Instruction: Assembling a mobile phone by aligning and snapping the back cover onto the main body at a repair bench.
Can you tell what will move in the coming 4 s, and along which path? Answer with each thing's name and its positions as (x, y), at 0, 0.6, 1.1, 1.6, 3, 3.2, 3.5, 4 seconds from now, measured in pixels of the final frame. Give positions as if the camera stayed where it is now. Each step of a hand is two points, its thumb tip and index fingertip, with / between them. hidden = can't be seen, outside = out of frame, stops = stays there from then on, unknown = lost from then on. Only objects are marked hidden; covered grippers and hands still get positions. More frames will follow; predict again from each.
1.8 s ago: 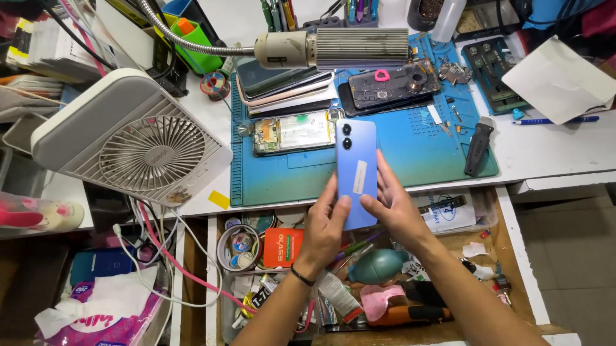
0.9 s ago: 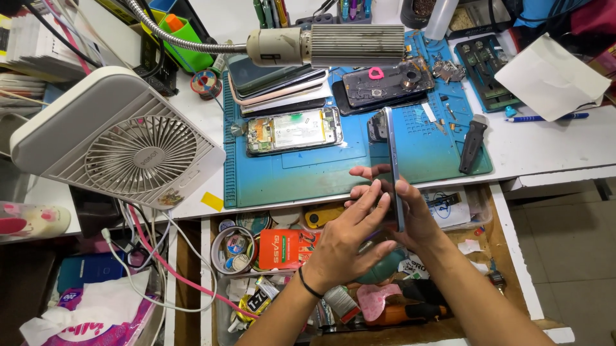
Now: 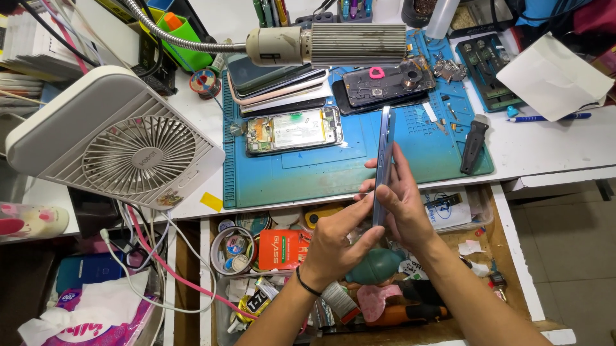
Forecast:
light blue smartphone: (383, 168) (385, 163) (390, 171) (369, 176) (373, 180) (373, 178) (378, 175) (382, 172)
left hand: (382, 230)/(373, 196) (377, 223)/(372, 188) (385, 232)/(390, 211) (345, 196)/(327, 168) (202, 63)/(191, 78) (203, 63)/(160, 54) (275, 175)/(226, 129) unknown
right hand: (384, 189)/(390, 141) (376, 187)/(403, 140) (402, 186)/(367, 166) (378, 169)/(351, 174) (374, 179)/(365, 170) (374, 178)/(365, 169) (379, 175)/(372, 165) (383, 173)/(377, 162)

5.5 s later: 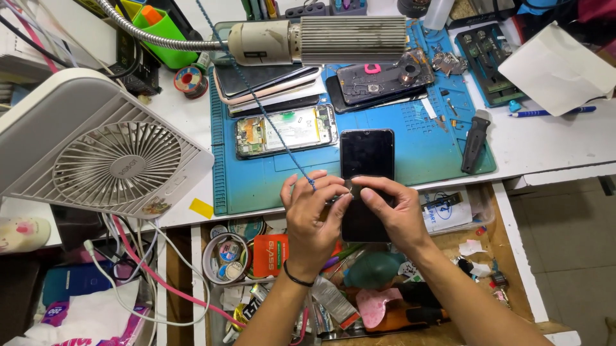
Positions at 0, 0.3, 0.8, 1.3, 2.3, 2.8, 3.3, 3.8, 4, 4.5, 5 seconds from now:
light blue smartphone: (367, 185) (371, 180) (368, 182) (368, 184) (367, 209) (367, 210) (364, 203) (366, 205) (363, 209) (390, 178) (362, 203)
SIM ejector pins on a ring with blue cord: (327, 193) (341, 192) (341, 198) (350, 199) (302, 202) (310, 207) (308, 193) (309, 189) (310, 191) (245, 182) (235, 202)
left hand: (352, 196)/(348, 193) (355, 200)/(352, 196) (358, 204)/(354, 195) (363, 205)/(355, 194) (318, 191)/(314, 194) (325, 195)/(322, 200) (325, 189)/(324, 192) (320, 184)/(321, 193) (320, 185)/(320, 197) (264, 173)/(255, 182) (320, 186)/(325, 195)
right hand: (361, 190)/(353, 183) (355, 196)/(354, 177) (359, 188)/(354, 192) (363, 187)/(357, 196) (381, 194)/(376, 209) (380, 197)/(376, 212) (361, 204)/(361, 197) (363, 204)/(372, 147) (360, 204)/(366, 147) (387, 175)/(402, 129) (359, 202)/(376, 147)

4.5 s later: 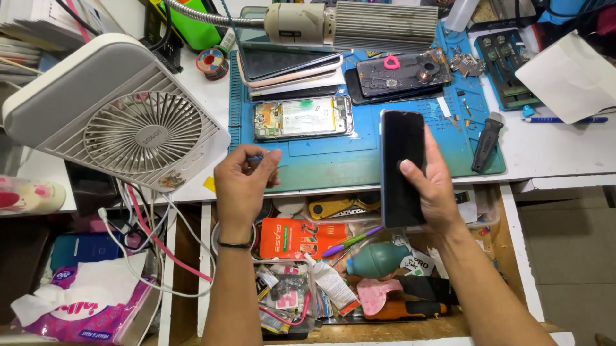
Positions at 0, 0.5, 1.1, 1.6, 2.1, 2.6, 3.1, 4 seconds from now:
light blue smartphone: (403, 168) (374, 190) (363, 196) (362, 197) (361, 197) (363, 196) (378, 182) (424, 156)
SIM ejector pins on a ring with blue cord: (262, 161) (250, 179) stops
SIM card tray: hidden hidden hidden (329, 162) (328, 162) (327, 160) (319, 154) (288, 174)
left hand: (282, 152)/(272, 161) (336, 168)/(338, 180) (324, 164)/(324, 176) (319, 161)/(323, 174) (315, 156)/(324, 170) (307, 156)/(320, 169) (301, 150)/(317, 162) (276, 156)/(270, 166)
right hand: (401, 164)/(419, 122) (372, 188)/(392, 137) (368, 194)/(386, 142) (362, 191)/(384, 144) (360, 191)/(382, 144) (364, 189)/(385, 143) (378, 174)/(403, 132) (436, 150)/(461, 122)

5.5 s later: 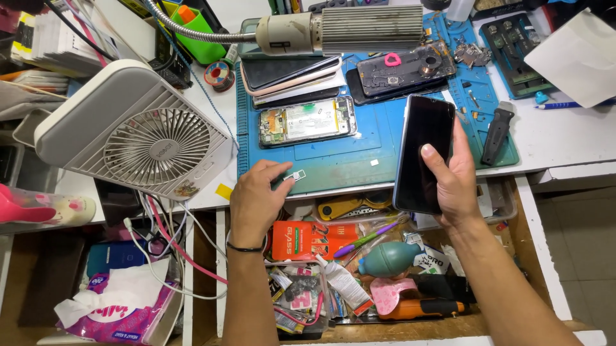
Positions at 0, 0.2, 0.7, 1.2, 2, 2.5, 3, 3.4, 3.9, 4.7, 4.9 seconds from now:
SIM card tray: (295, 177) (296, 177) (296, 175) (297, 176) (297, 176) (297, 176) (297, 176) (297, 176) (297, 176) (296, 176) (283, 171)
small white and red SIM card: (374, 162) (374, 162) (374, 162) (374, 162) (295, 177) (297, 176) (299, 175) (300, 175) (302, 175) (301, 174) (288, 168)
left hand: (291, 177)/(293, 168) (293, 181)/(295, 174) (295, 174)/(292, 170) (365, 171)/(362, 163) (295, 162)/(297, 161) (294, 170)/(298, 162) (294, 176)/(298, 172) (292, 179)/(298, 175) (297, 182)/(300, 175) (298, 178)/(296, 172) (285, 172)/(284, 169)

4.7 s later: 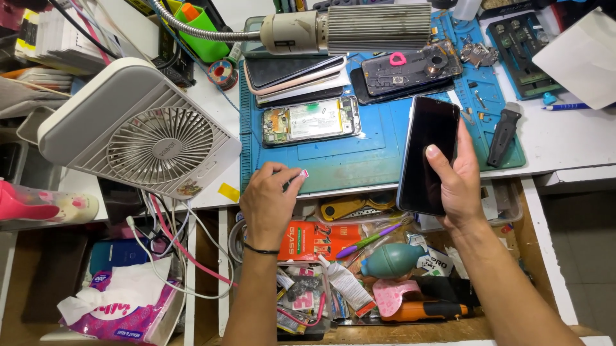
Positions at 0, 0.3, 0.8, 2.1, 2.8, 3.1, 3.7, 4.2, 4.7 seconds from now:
light blue smartphone: (429, 156) (430, 155) (428, 156) (391, 201) (386, 201) (390, 202) (388, 192) (416, 171) (392, 183)
SIM card tray: (299, 176) (286, 171) (276, 165) stops
small white and red SIM card: (304, 174) (291, 168) (282, 162) (277, 164) stops
left hand: (301, 178)/(299, 172) (288, 172)/(287, 169) (273, 163)/(269, 154) (353, 180)/(348, 152) (345, 176)/(346, 157) (344, 178)/(347, 161) (364, 184)/(356, 152) (393, 206)/(390, 171) (377, 196)/(376, 161)
right hand: (437, 145)/(460, 114) (435, 144)/(459, 111) (433, 146)/(455, 112) (385, 203)/(385, 142) (381, 208)/(386, 144) (386, 215)/(392, 147) (384, 195)/(403, 132) (411, 175)/(441, 120) (378, 211)/(410, 140)

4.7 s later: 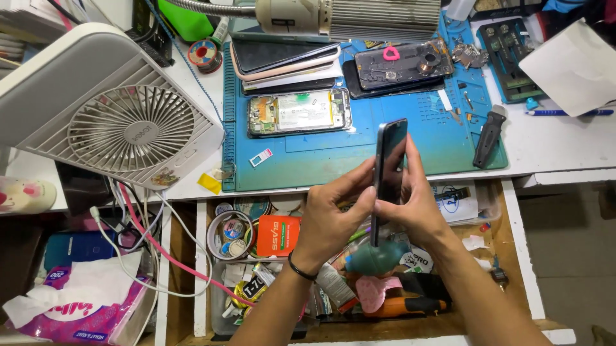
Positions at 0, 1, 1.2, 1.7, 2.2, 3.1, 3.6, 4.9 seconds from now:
light blue smartphone: (388, 181) (426, 156) (431, 157) (441, 158) (456, 160) (412, 168) (395, 198) (384, 166)
left hand: (374, 193)/(374, 157) (393, 214)/(404, 187) (398, 212)/(410, 185) (410, 212)/(417, 192) (411, 208)/(434, 194) (341, 183)/(348, 151) (334, 192)/(350, 168) (329, 178)/(334, 156)
right hand: (371, 209)/(405, 138) (415, 172)/(446, 126) (422, 170)/(445, 126) (447, 164)/(424, 155) (478, 164)/(427, 135) (527, 143)/(439, 143) (406, 199)/(394, 175) (384, 199)/(408, 139)

